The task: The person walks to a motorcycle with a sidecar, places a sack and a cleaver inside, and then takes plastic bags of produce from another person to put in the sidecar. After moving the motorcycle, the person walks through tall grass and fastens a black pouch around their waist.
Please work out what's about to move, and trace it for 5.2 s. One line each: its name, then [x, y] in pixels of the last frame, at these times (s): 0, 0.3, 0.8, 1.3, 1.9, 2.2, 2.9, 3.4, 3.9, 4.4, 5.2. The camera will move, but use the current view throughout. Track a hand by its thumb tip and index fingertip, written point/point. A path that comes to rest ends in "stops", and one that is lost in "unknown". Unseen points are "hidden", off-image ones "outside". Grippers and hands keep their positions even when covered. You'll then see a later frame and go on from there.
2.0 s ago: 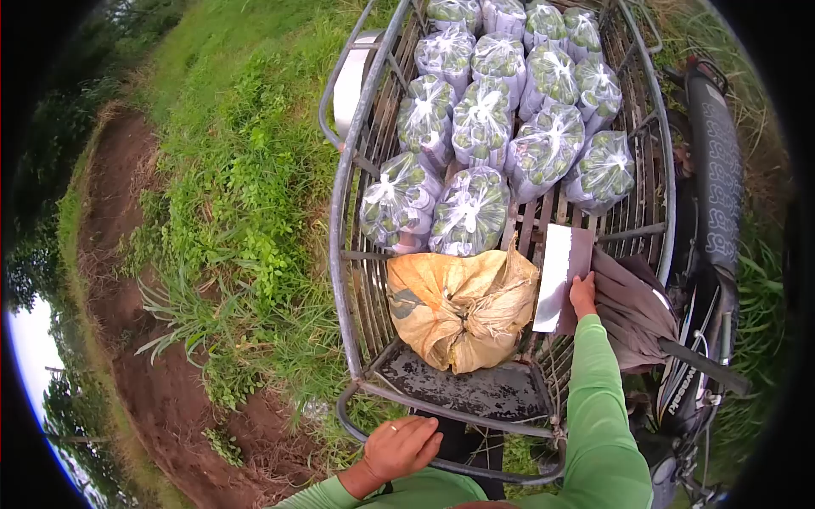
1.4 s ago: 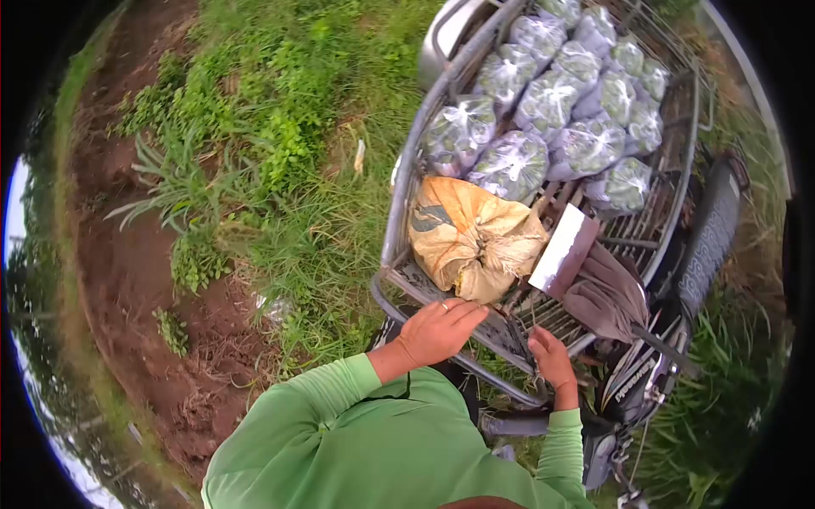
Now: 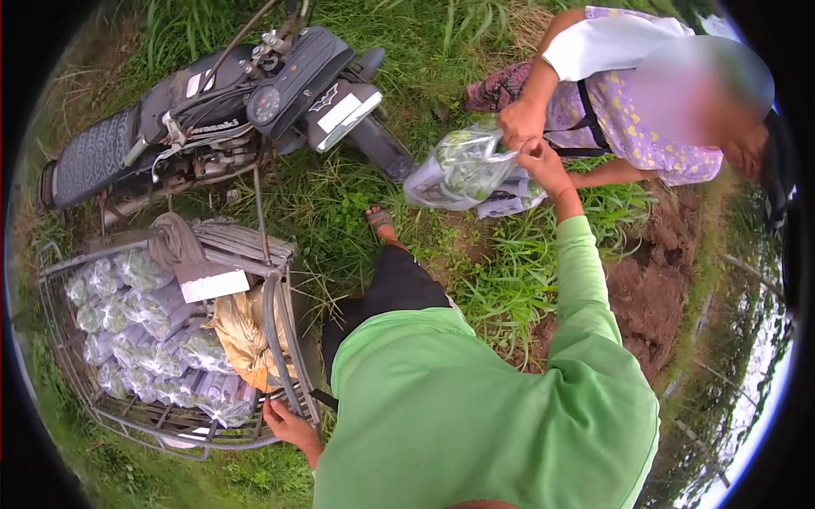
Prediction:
clear plastic bag of green produce with newspaper: [461, 169] [438, 181] [437, 170] [313, 323] [283, 292] [306, 285] [217, 389] [276, 388] [269, 387] [276, 391] [276, 391]
clear plastic bag of green produce with newspaper: [512, 195] [512, 195] [512, 195] [512, 195] [512, 195] [512, 195] [512, 195] [512, 195] [512, 195] [478, 162] [463, 182]
left hand: [273, 402]/[269, 398] [271, 401]/[268, 400] [270, 402]/[268, 402] [269, 416]/[265, 417] [246, 317]/[282, 276] [262, 299]/[289, 262] [243, 433]/[230, 413] [275, 440]/[274, 440] [258, 418]/[252, 415] [288, 337]/[259, 323] [284, 344]/[259, 329]
right hand: [519, 157]/[527, 144] [502, 171]/[510, 154] [522, 144]/[540, 130] [443, 406]/[540, 333] [306, 407]/[341, 430] [285, 420]/[277, 367] [210, 458]/[208, 452] [299, 400]/[297, 394] [252, 406]/[246, 397] [503, 201]/[504, 193] [517, 193]/[508, 181]

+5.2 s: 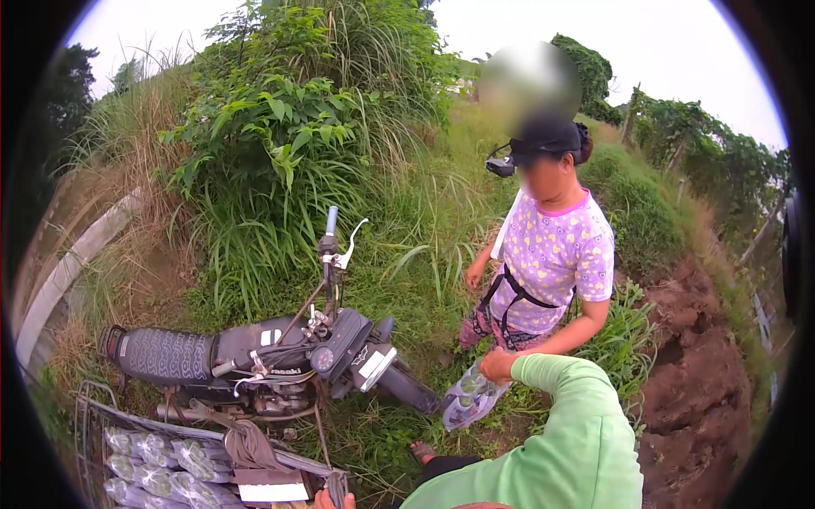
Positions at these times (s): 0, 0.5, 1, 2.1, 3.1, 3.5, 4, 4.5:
clear plastic bag of green produce with newspaper: [474, 394] [449, 440] [369, 500] outside outside stops
left hand: [347, 497]/[328, 490] [350, 495]/[329, 488] [303, 507]/[313, 491] outside outside/[318, 508] [353, 481]/[329, 472] [348, 468]/[336, 463] [345, 470]/[333, 464]
right hand: [502, 379]/[493, 375] [468, 411]/[461, 406] [358, 447]/[347, 438] outside [331, 493]/[321, 482] [407, 462]/[404, 454] [450, 449]/[451, 443] [454, 447]/[454, 443]

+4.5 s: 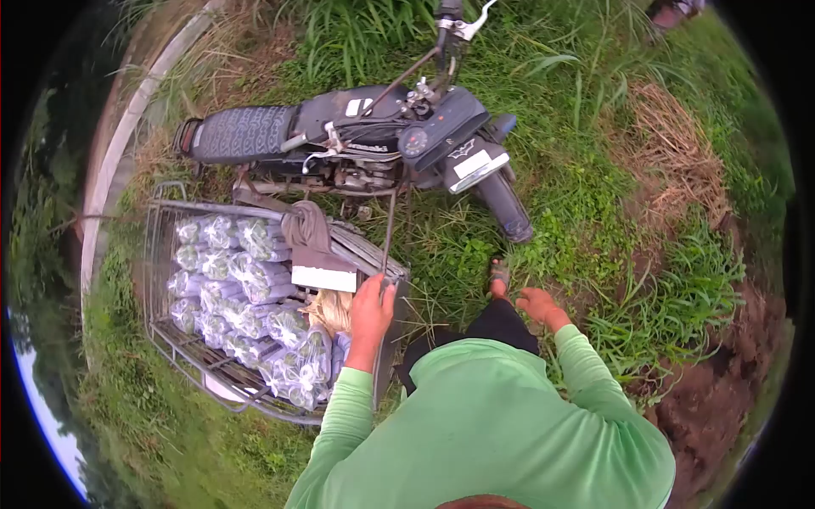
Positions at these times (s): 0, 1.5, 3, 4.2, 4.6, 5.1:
black motorcycle with metal sidecar: [357, 130] [359, 137] [345, 139] [389, 141] stops
left hand: [391, 289]/[380, 276] [386, 285]/[362, 279] [385, 284]/[365, 290] [384, 286]/[374, 280] [383, 283]/[370, 279] [383, 281]/[367, 278]
right hand: [518, 302]/[521, 296] [464, 5]/outside [446, 10]/[449, 6] [596, 397]/[596, 397] [603, 377]/[602, 377] [612, 390]/[611, 385]

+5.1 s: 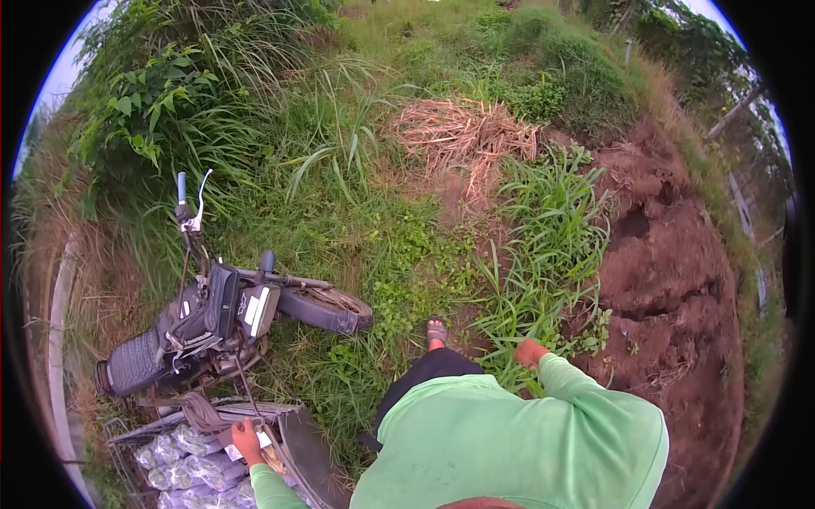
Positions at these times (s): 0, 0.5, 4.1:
right hand: [518, 364]/[516, 360] [522, 366]/[521, 367] [389, 228]/[392, 228]

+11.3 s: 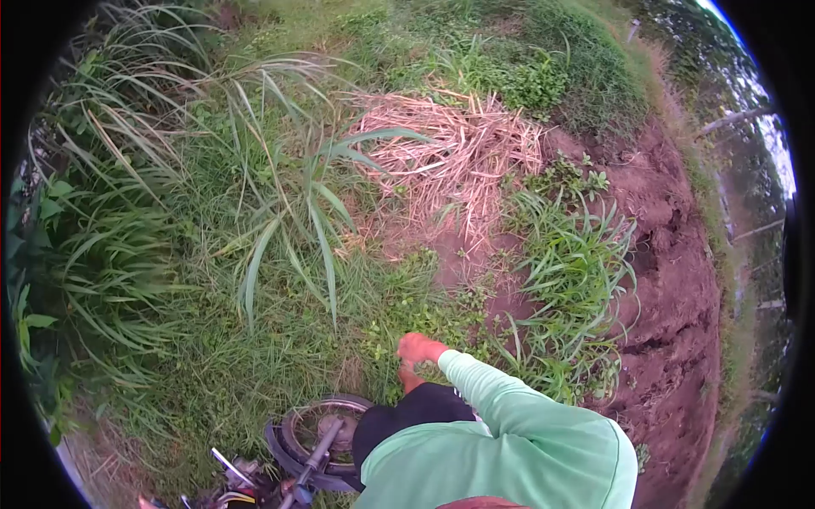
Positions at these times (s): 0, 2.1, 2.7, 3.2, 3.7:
left hand: [145, 498]/[132, 492] [140, 500]/[137, 496] [148, 508]/[144, 503] stops
right hand: [399, 353]/[406, 354] [239, 296]/[251, 293] [266, 298]/[277, 295] [279, 290]/[287, 288] [356, 291]/[350, 292]

